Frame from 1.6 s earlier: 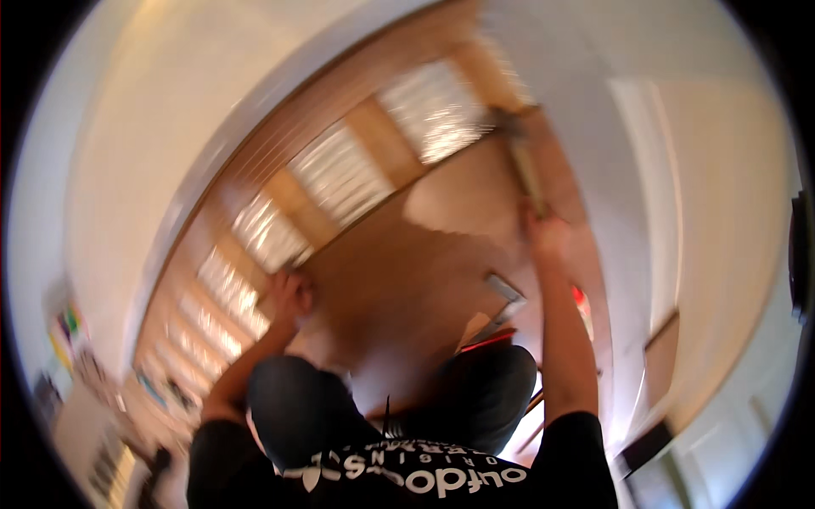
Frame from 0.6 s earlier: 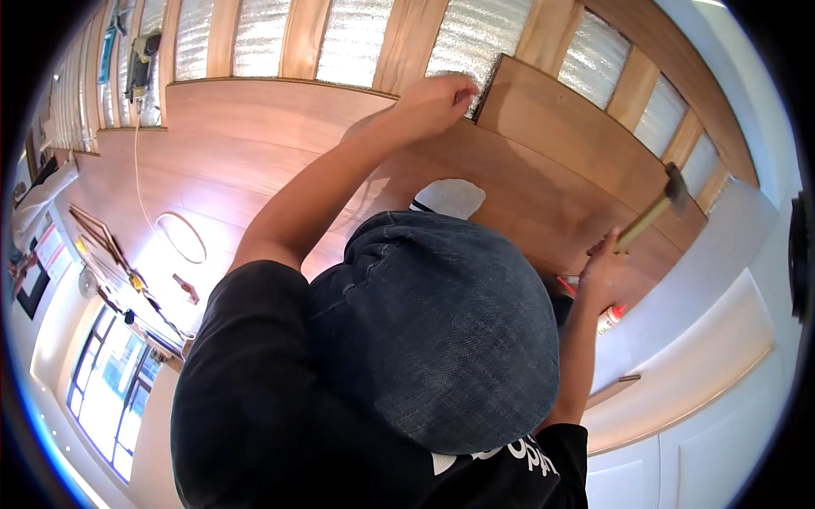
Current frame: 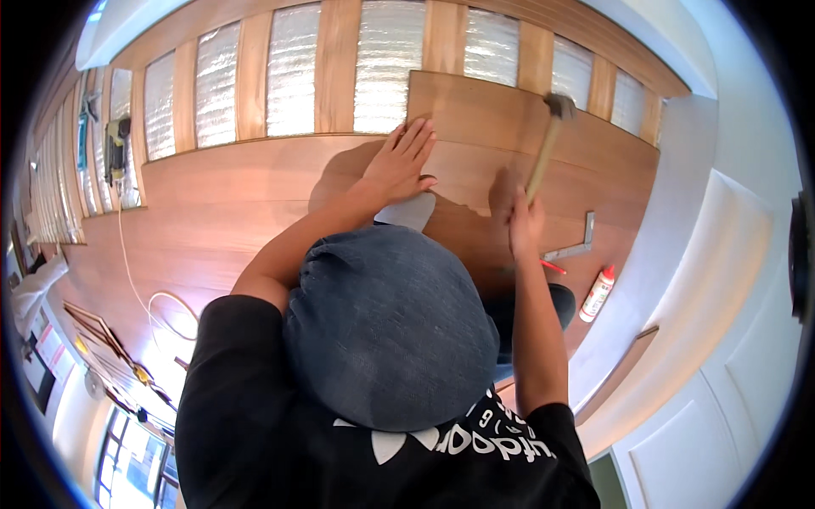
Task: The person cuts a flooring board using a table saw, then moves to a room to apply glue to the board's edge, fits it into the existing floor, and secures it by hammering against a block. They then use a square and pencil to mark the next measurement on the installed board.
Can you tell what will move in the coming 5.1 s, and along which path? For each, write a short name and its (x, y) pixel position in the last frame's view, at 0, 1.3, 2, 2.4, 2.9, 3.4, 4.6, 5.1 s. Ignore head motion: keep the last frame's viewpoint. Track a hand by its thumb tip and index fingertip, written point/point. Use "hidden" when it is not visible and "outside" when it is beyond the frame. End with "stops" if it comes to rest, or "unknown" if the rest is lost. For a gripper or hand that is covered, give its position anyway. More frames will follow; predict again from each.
claw hammer with pale handle: (545, 148) (606, 227) (605, 234) (607, 242) stops
left hand: (436, 179)/(434, 135) (369, 224)/(375, 219) (499, 237)/(490, 259) (536, 254)/(522, 257) (572, 198)/(571, 197) (581, 195)/(586, 198) (575, 196)/(581, 200) (582, 189)/(586, 193)
right hand: (521, 187)/(517, 199) (582, 231)/(582, 236) (589, 231)/(579, 237) (588, 241)/(582, 250) (587, 255)/(596, 263) (589, 250)/(601, 259) stops

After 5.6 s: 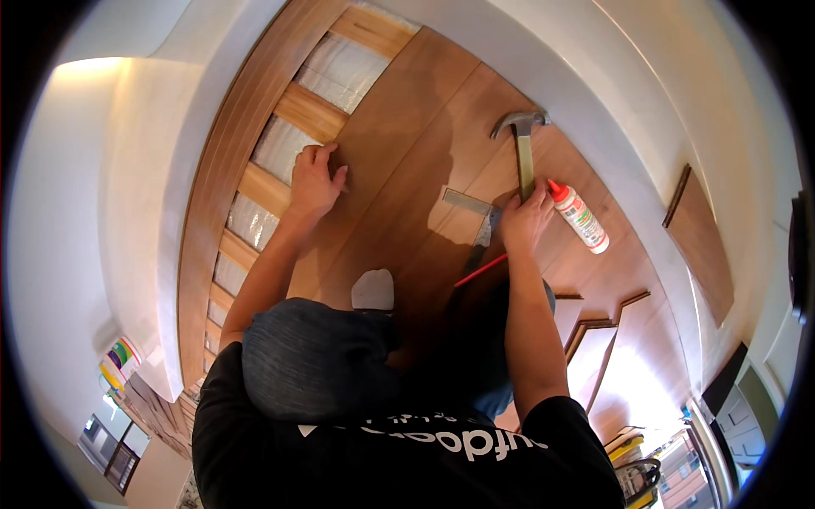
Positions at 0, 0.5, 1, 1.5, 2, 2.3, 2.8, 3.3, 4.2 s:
claw hammer with pale handle: (525, 155) (522, 157) (523, 166) (523, 166) (522, 162) (492, 176) (486, 176) (486, 174) (490, 193)
metal try square: (486, 221) (486, 221) (459, 179) (426, 66) (454, 62) (459, 62) stops
red pencil: (480, 271) (480, 271) (479, 252) (476, 223) (536, 165) (505, 192) (498, 193) (499, 190) (507, 168)
left hand: (343, 169)/(335, 147) (453, 206)/(460, 178) (419, 168)/(418, 148) (366, 57)/(360, 45) (394, 56)/(381, 45) (402, 61)/(394, 46) (400, 68)/(405, 51) stops
right hand: (518, 199)/(540, 179) (520, 198)/(538, 177) (500, 243)/(499, 229) (487, 234)/(485, 220) (515, 169)/(532, 157) (487, 189)/(504, 175) (481, 187)/(497, 173) (481, 185)/(497, 172) (503, 152)/(501, 150)

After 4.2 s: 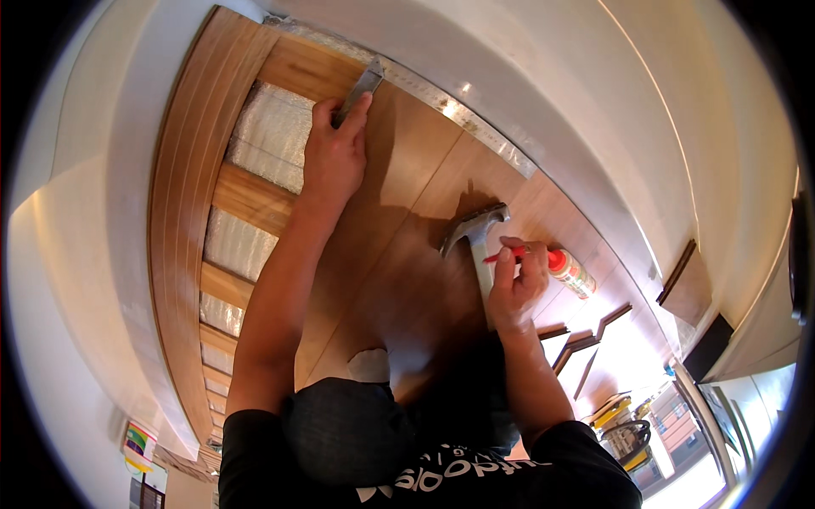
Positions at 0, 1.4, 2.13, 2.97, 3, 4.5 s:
metal try square: (439, 101) (392, 95) (399, 113) stops
red pencil: (507, 255) (374, 128) (353, 95) (362, 90) stops
left hand: (359, 125)/(371, 97) (380, 119)/(361, 89) (366, 118)/(357, 99) stops
right hand: (507, 250)/(503, 244) (449, 127)/(445, 119) (436, 45)/(432, 50) (438, 54)/(427, 49) (438, 54)/(428, 49) (433, 57)/(428, 57)

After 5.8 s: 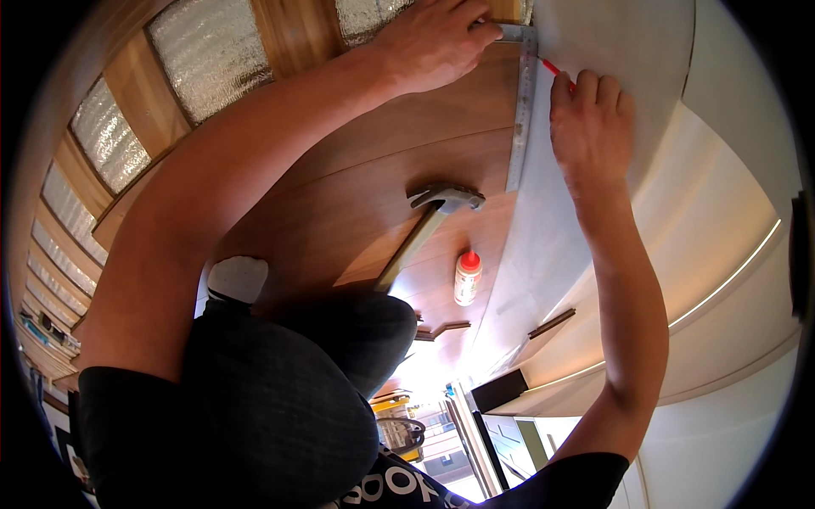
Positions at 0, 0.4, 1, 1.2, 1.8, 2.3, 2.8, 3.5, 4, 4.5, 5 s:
brown wooden flooring board: (357, 137) (357, 137) (357, 137) (357, 137) (357, 137) (357, 137) (357, 137) (357, 137) (290, 160) (299, 146) (319, 142)
metal try square: (525, 85) (523, 87) (523, 88) (523, 88) (523, 89) (524, 89) (460, 111) (450, 187) stops
red pencil: (555, 70) (551, 94) (547, 124) (546, 129) (546, 140) (547, 152) (430, 253) (447, 247) (446, 263) stops
left hand: (475, 54)/(487, 31) (475, 54)/(485, 33) (475, 52)/(487, 33) (474, 52)/(488, 31) (474, 54)/(489, 32) (474, 50)/(485, 27) (388, 113)/(392, 53) (346, 143)/(357, 116) (284, 137)/(265, 70) (286, 141)/(262, 84) (285, 152)/(263, 87)
right hand: (575, 98)/(573, 99) (569, 122)/(568, 116) (561, 152)/(563, 138) (559, 158)/(561, 144) (557, 166)/(559, 154) (562, 191)/(564, 168) (408, 255)/(430, 251) (424, 238)/(442, 244) (403, 244)/(442, 244) (335, 225)/(371, 205) (329, 229)/(364, 207)

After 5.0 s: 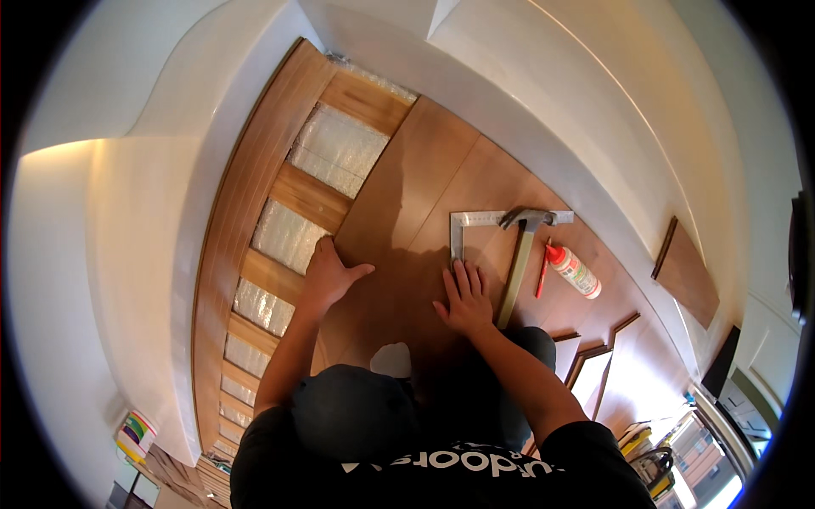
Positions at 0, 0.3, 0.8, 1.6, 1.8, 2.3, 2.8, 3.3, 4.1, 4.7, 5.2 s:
brown wooden flooring board: (367, 248) (372, 235) (375, 230) (367, 260) (363, 268) (350, 295) outside outside outside (624, 508) outside
left hand: (369, 267)/(335, 242) (370, 269)/(335, 245) (367, 268)/(336, 241) (364, 264)/(339, 244) (363, 257)/(339, 236) (354, 276)/(316, 256) outside/(244, 497) outside (657, 503)/(658, 493) (634, 503)/(634, 496) (633, 505)/(629, 500)
right hand: (437, 300)/(447, 270) (437, 304)/(446, 275) (439, 303)/(445, 277) (437, 299)/(445, 269) (437, 291)/(446, 263) (456, 400)/(474, 381) outside outside unknown

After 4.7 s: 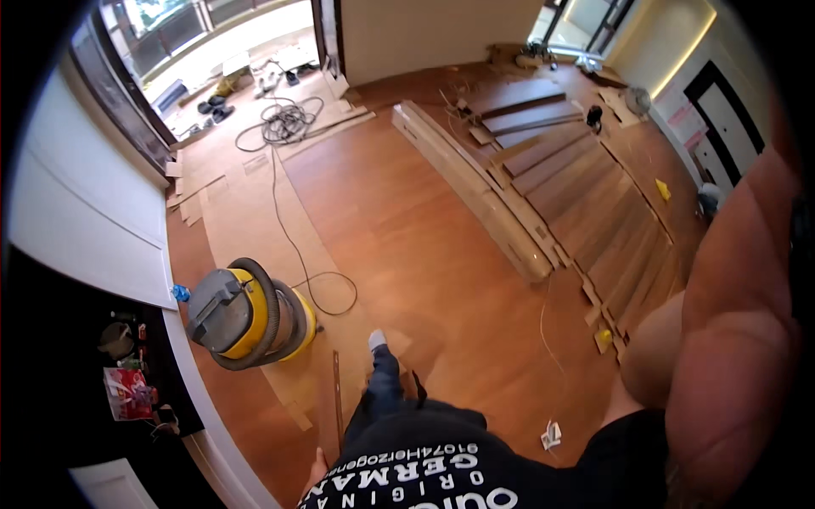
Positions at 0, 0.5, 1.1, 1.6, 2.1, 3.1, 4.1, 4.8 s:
brown wooden flooring board: (330, 407) (306, 286) (253, 217) (202, 109) (196, 59) (195, 47) (190, 83) (201, 90)
left hand: (318, 440)/(322, 454) (285, 307)/(299, 324) (245, 226)/(259, 247) (186, 113)/(191, 126) (187, 61)/(187, 71) (186, 48)/(187, 49) (181, 83)/(181, 85) (187, 91)/(187, 92)

